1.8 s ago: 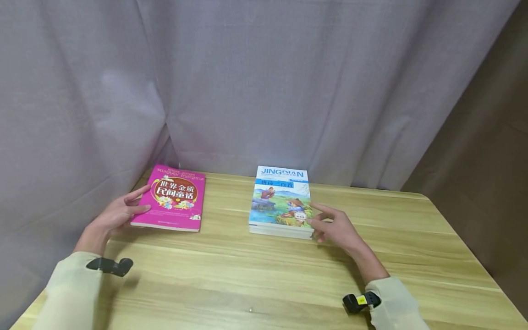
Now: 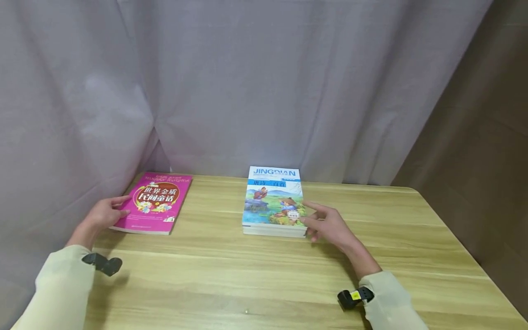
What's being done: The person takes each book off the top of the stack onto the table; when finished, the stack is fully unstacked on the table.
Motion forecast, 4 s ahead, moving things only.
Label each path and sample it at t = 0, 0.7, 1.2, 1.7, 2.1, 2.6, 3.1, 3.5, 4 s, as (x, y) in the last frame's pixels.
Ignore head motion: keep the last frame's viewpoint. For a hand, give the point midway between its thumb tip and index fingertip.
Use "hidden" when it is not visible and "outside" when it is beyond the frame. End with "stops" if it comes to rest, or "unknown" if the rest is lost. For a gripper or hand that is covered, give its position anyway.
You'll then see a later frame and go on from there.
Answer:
white and blue JINGDIAN book: (274, 197) (274, 197) (274, 197) (274, 197) (271, 197) (261, 201) (259, 202) (255, 200) (238, 188)
left hand: (137, 203) (220, 191) (260, 197) (265, 197) (261, 197) (250, 200) (249, 201) (244, 199) (226, 189)

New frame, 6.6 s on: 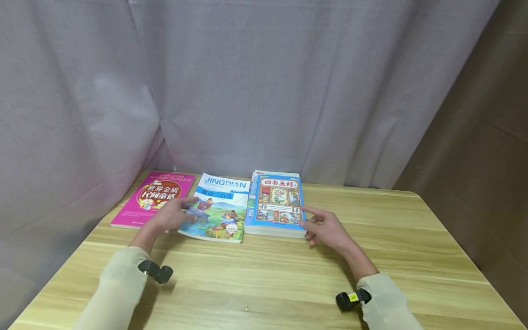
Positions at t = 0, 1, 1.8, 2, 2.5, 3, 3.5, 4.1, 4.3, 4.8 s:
blue-bordered illustrated book: (279, 202) (279, 202) (288, 207) (287, 207) (290, 207) (301, 197) (331, 194) (336, 206) (333, 209) (332, 211)
left hand: (208, 207) (258, 210) (263, 212) stops
right hand: (308, 215) (307, 214) (314, 217) (311, 213) (315, 212) (329, 203) (359, 200) (362, 211) (359, 214) (357, 217)

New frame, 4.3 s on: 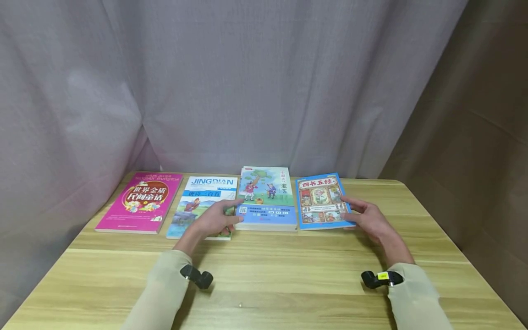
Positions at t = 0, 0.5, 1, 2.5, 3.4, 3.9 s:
pale green and blue storybook: (266, 197) (266, 197) (266, 197) (269, 198) (280, 203) (283, 202)
right hand: (348, 205) (346, 208) (352, 205) (298, 212) (308, 211) (311, 208)

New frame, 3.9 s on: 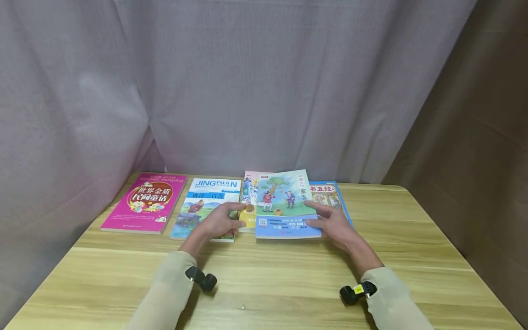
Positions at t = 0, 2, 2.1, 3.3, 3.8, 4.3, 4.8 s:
pale green and blue storybook: (286, 204) (393, 211) (389, 211) (379, 211) stops
left hand: (256, 214) (256, 214) (256, 214) (259, 210) (263, 203) stops
right hand: (314, 211) (418, 213) (418, 215) (414, 219) (392, 195) (328, 203) (308, 212)

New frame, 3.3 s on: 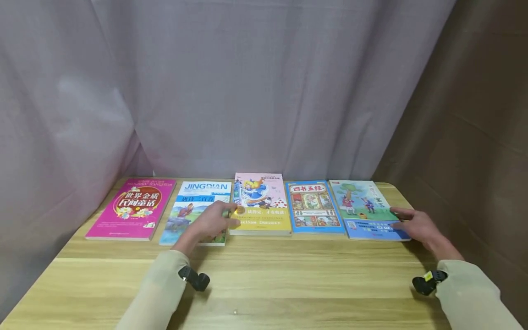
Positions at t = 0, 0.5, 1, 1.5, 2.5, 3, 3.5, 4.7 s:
pink and yellow Alice book: (260, 203) (260, 203) (260, 203) (260, 203) (244, 204) (239, 207) (234, 209) hidden
left hand: (250, 212) (254, 204) (256, 204) (254, 204) (234, 201) (227, 203) (222, 201) unknown
right hand: (401, 216) (379, 194) (317, 203) (299, 212) (293, 216) stops

